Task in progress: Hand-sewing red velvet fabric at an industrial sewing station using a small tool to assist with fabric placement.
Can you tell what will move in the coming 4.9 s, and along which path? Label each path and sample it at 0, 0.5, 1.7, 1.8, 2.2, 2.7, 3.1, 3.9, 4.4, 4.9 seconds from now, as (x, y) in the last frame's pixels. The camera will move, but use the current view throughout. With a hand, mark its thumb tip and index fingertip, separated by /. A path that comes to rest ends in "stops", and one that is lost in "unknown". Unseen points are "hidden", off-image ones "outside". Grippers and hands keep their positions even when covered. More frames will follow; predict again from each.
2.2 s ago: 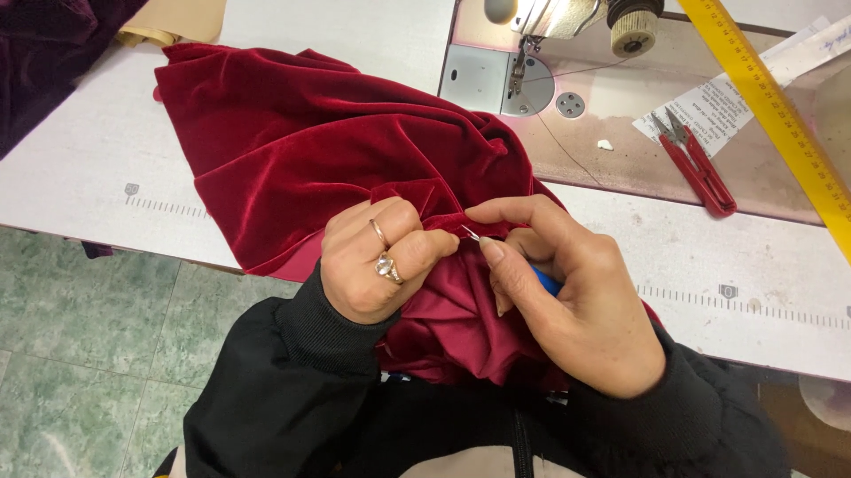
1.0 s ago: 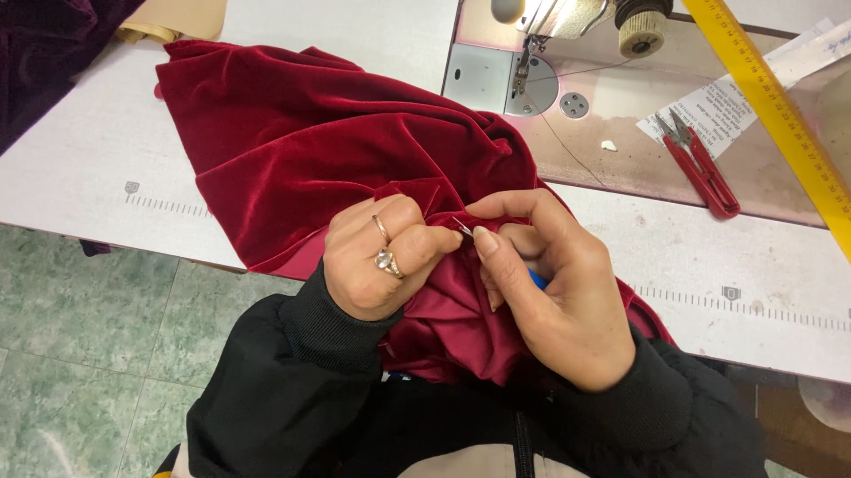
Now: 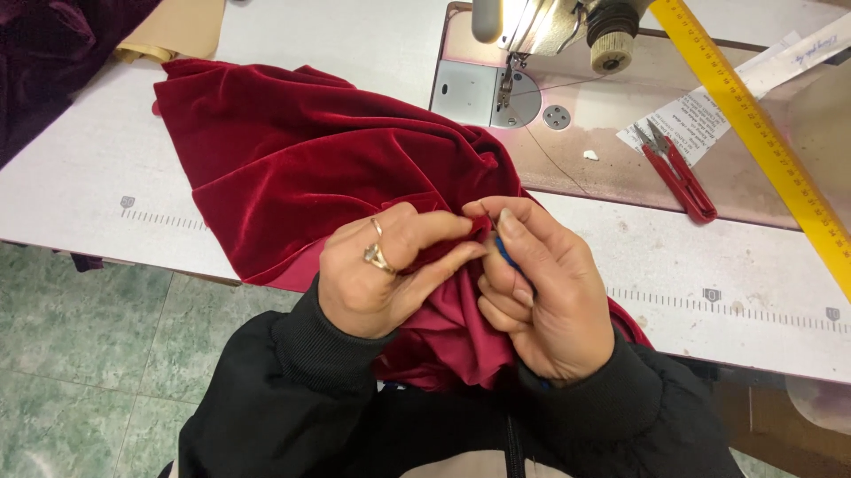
red velvet fabric: (375, 194) (377, 188) (380, 191) (380, 191) (381, 191) (380, 192) (379, 192) (388, 198) (394, 190) (413, 227)
blue-handled seam ripper: (505, 252) (507, 261) (516, 262) (517, 262) (517, 260) (507, 256) (518, 240) (544, 226) (556, 214) (616, 212)
left hand: (477, 240)/(459, 221) (445, 222)/(447, 234) (439, 228)/(448, 239) (439, 228)/(448, 239) (441, 225)/(447, 241) (447, 232)/(450, 242) (473, 226)/(465, 214) (455, 235)/(455, 245) (457, 230)/(450, 240) (433, 200)/(422, 214)
right hand: (504, 221)/(466, 210) (495, 240)/(455, 210) (496, 242)/(458, 216) (496, 241)/(458, 218) (499, 243)/(461, 218) (493, 232)/(455, 221) (521, 213)/(487, 200) (494, 234)/(482, 208) (510, 211)/(516, 216) (556, 208)/(569, 224)

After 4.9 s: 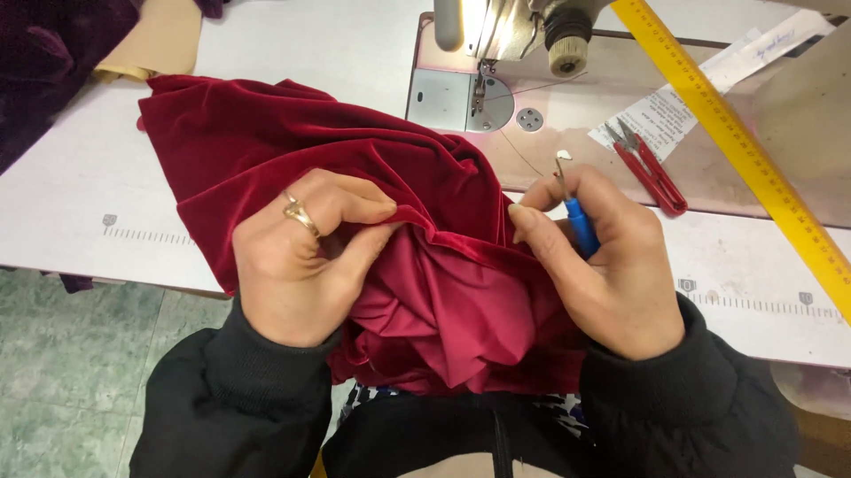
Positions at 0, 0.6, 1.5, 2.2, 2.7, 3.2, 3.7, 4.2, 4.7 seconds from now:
red velvet fabric: (379, 236) (373, 198) (372, 203) (371, 211) (376, 211) (376, 209) (356, 220) (351, 231) (355, 237)
blue-handled seam ripper: (576, 212) (505, 212) (498, 229) (556, 223) (494, 241) (504, 229) (511, 258) (561, 220) (511, 267)
left hand: (397, 209)/(385, 224) (398, 234)/(391, 244) (409, 243)/(407, 237) (413, 255)/(405, 245) (419, 255)/(418, 245) (420, 253)/(417, 242) (395, 201)/(384, 212) (398, 219)/(394, 240) (412, 214)/(425, 233)
right hand: (519, 211)/(532, 226) (430, 235)/(430, 227) (431, 261)/(421, 197) (495, 232)/(494, 240) (433, 271)/(424, 248) (464, 233)/(467, 237) (452, 271)/(473, 236) (520, 233)/(524, 235) (470, 245)/(446, 216)

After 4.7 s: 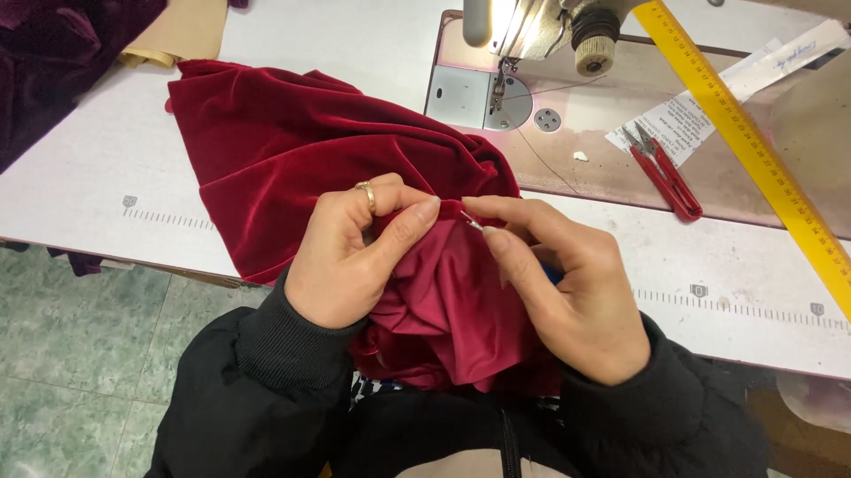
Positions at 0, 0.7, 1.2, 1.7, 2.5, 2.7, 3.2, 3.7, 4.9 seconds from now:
red velvet fabric: (379, 223) (382, 229) (383, 228) (383, 230) (383, 231) (383, 231) (386, 236) (393, 238) (391, 244)
blue-handled seam ripper: (532, 259) (526, 250) (524, 259) (526, 259) (523, 257) (523, 259) (515, 255) (535, 248) (557, 235)
left hand: (436, 203)/(447, 223) (448, 221)/(455, 225) (440, 213)/(454, 224) (439, 211)/(458, 219) (440, 218)/(456, 223) (440, 216)/(459, 221) (443, 217)/(454, 244) (462, 236)/(466, 234) (458, 253)/(467, 248)
right hand: (492, 236)/(468, 207) (487, 224)/(461, 205) (489, 233)/(465, 209) (498, 232)/(472, 212) (492, 225)/(467, 205) (497, 229)/(471, 206) (488, 224)/(467, 204) (532, 209)/(496, 201) (493, 233)/(499, 239)

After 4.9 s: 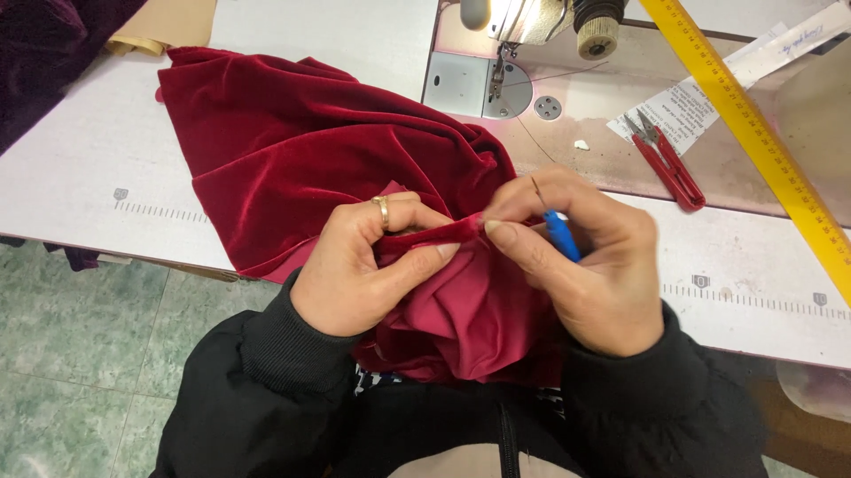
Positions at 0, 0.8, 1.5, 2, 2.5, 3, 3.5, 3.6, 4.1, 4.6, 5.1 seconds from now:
red velvet fabric: (386, 236) (387, 237) (400, 206) (344, 227) (413, 238) (383, 222) (396, 218) (398, 211) (347, 146) (343, 114) (349, 104)
blue-handled seam ripper: (556, 226) (542, 229) (548, 223) (430, 257) (609, 222) (522, 187) (507, 199) (510, 197) (537, 152) (585, 103) (551, 130)
left hand: (455, 244)/(464, 240) (451, 244)/(462, 240) (444, 218)/(452, 210) (169, 100)/(168, 92) (492, 124)/(467, 116) (344, 303)/(311, 222) (261, 16)/outside (287, 20)/outside (439, 185)/(481, 139) (445, 161)/(497, 109) (466, 151)/(497, 96)
right hand: (490, 224)/(496, 230) (503, 224)/(488, 218) (510, 230)/(513, 248) (401, 264)/(441, 292) (579, 220)/(555, 205) (497, 198)/(483, 166) (480, 215)/(497, 191) (484, 203)/(494, 186) (519, 158)/(502, 140) (562, 99)/(555, 100) (536, 130)/(513, 105)

